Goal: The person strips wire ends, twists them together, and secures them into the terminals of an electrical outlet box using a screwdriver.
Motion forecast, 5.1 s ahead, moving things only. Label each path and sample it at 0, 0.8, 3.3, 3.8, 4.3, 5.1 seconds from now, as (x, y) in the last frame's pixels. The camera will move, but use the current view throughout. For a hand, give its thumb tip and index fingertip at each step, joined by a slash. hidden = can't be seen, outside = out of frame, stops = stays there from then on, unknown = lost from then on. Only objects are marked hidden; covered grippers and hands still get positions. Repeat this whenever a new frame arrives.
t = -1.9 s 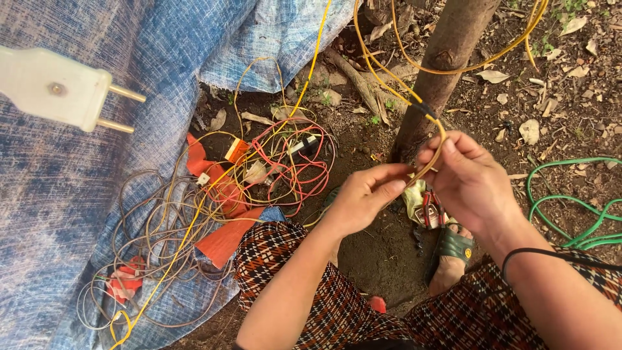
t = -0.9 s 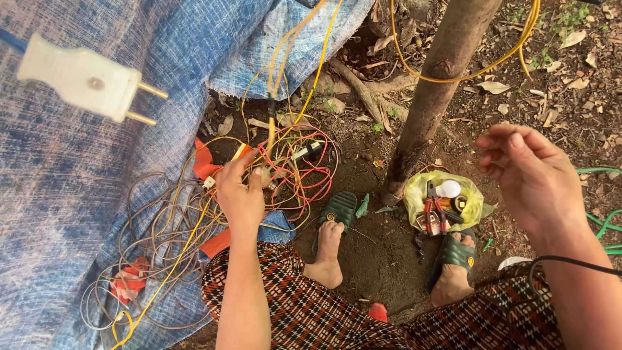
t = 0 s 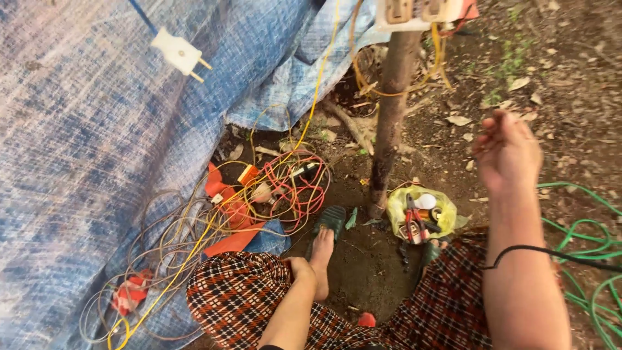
long tan two-core wire: (290, 233) (290, 233) (290, 233) (290, 233) (290, 233) (266, 250)
left hand: (332, 236)/(332, 234) (424, 329)/(419, 326) unknown
right hand: (514, 112)/(501, 113) (493, 146)/(487, 141) (445, 252)/(441, 247) (423, 248)/(421, 240) (448, 255)/(449, 253) (466, 283)/(462, 279)

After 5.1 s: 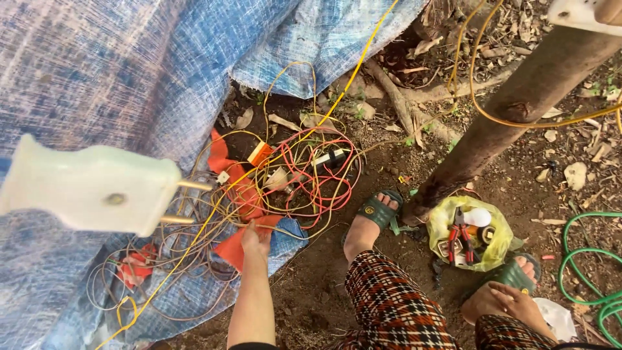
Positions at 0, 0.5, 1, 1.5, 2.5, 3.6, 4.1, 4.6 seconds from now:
long tan two-core wire: (277, 230) (261, 247) (324, 275) (443, 333) (387, 326) (497, 316) (467, 248) (562, 284)
left hand: (253, 222)/(255, 220) (216, 218)/(220, 211) outside outside (256, 211)/(268, 208) outside unknown
right hand: (492, 292)/(487, 284) (493, 294)/(492, 288) (467, 260)/(466, 200) (432, 308)/(400, 282) outside (464, 261)/(466, 256) (584, 211)/(575, 216) outside

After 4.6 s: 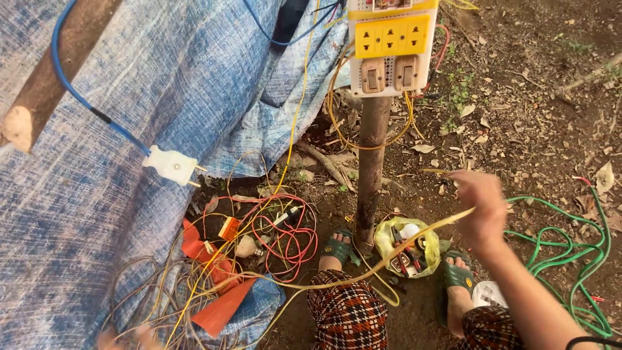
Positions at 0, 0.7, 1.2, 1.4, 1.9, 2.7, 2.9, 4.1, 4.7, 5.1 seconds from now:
long tan two-core wire: (428, 229) (406, 181) (442, 206) (442, 204) (431, 205) (433, 213) stops
right hand: (465, 185)/(456, 178) (428, 213)/(426, 205) (439, 213)/(432, 210) (443, 211)/(441, 207) (449, 207)/(442, 207) (447, 213)/(440, 200) (441, 218)/(438, 214) (444, 220)/(445, 219) (449, 215)/(446, 223) (445, 222)/(443, 212)

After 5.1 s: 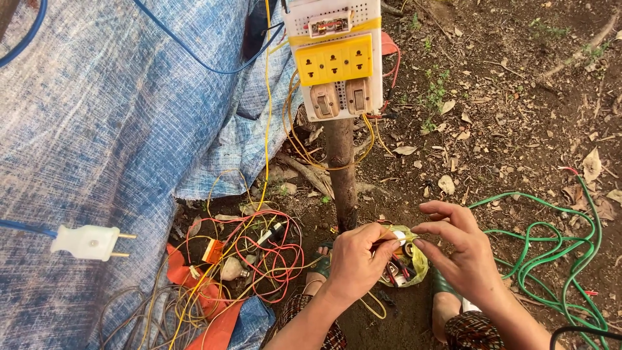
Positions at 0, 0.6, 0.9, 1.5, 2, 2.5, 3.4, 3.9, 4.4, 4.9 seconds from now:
long tan two-core wire: (406, 238) (402, 242) (401, 241) (402, 245) (403, 245) (403, 248) stops
left hand: (395, 244)/(392, 241) (392, 246)/(393, 246) (389, 247)/(392, 244) (390, 249)/(390, 251) (389, 247)/(391, 252) (391, 251)/(391, 255) (392, 257)/(398, 265) (394, 257)/(394, 262) (392, 255)/(389, 263) (390, 253)/(390, 258)
right hand: (418, 246)/(416, 235) (415, 249)/(412, 238) (415, 249)/(411, 237) (414, 250)/(414, 242) (419, 251)/(414, 240) (415, 254)/(410, 242) (416, 255)/(410, 245) (417, 252)/(414, 247) (416, 253)/(416, 248) (423, 255)/(419, 237)

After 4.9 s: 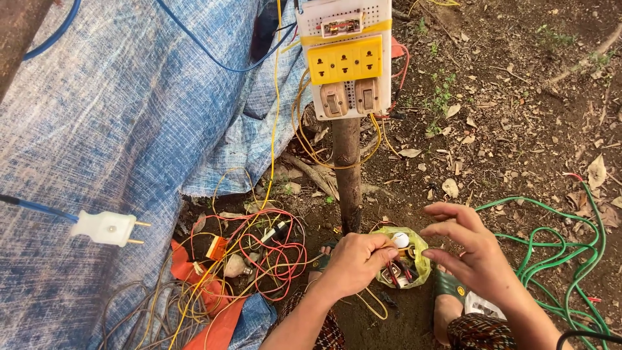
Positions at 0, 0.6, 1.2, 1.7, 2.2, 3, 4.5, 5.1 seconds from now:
long tan two-core wire: (402, 250) (385, 227) (401, 239) (401, 243) (399, 246) (409, 190) (364, 146) (374, 152)
left hand: (392, 253)/(392, 258) (394, 238)/(399, 241) (395, 228)/(406, 226) (340, 204)/(352, 197) (376, 230)/(380, 222) (391, 230)/(392, 205) (356, 138)/(362, 137) (342, 131)/(337, 117)
right hand: (425, 256)/(421, 237) (423, 238)/(416, 235) (401, 251)/(393, 253) (402, 254)/(393, 253) (401, 257)/(391, 256) (406, 199)/(394, 195) (370, 148)/(369, 142) (375, 152)/(374, 145)

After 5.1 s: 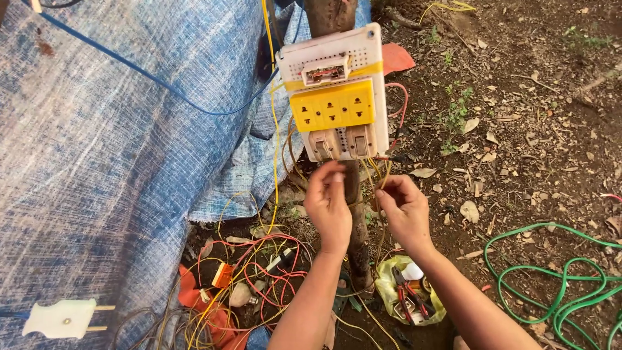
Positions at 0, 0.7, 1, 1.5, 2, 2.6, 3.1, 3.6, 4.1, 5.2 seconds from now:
long tan two-core wire: (379, 192) (427, 184) (456, 184) (460, 195) (411, 214) outside (315, 324) (311, 326) (322, 329) (322, 329)
black-handled screwdriver: hidden hidden hidden hidden hidden hidden hidden hidden (433, 298) (366, 192)
left hand: (342, 175)/(336, 161) (344, 157)/(312, 139) (315, 163)/(289, 148) (349, 161)/(312, 137) (394, 260)/(393, 229) (214, 345)/(204, 345) (286, 342)/(302, 335) (289, 344)/(304, 337) (309, 295)/(312, 278) (340, 166)/(304, 153)
right hand: (380, 193)/(378, 185) (427, 177)/(431, 173) (458, 177)/(467, 172) (461, 188)/(468, 181) (409, 220)/(411, 206) (412, 291)/(416, 297) (438, 298)/(442, 305) (445, 308)/(447, 313) (442, 312)/(449, 311) (392, 209)/(384, 182)

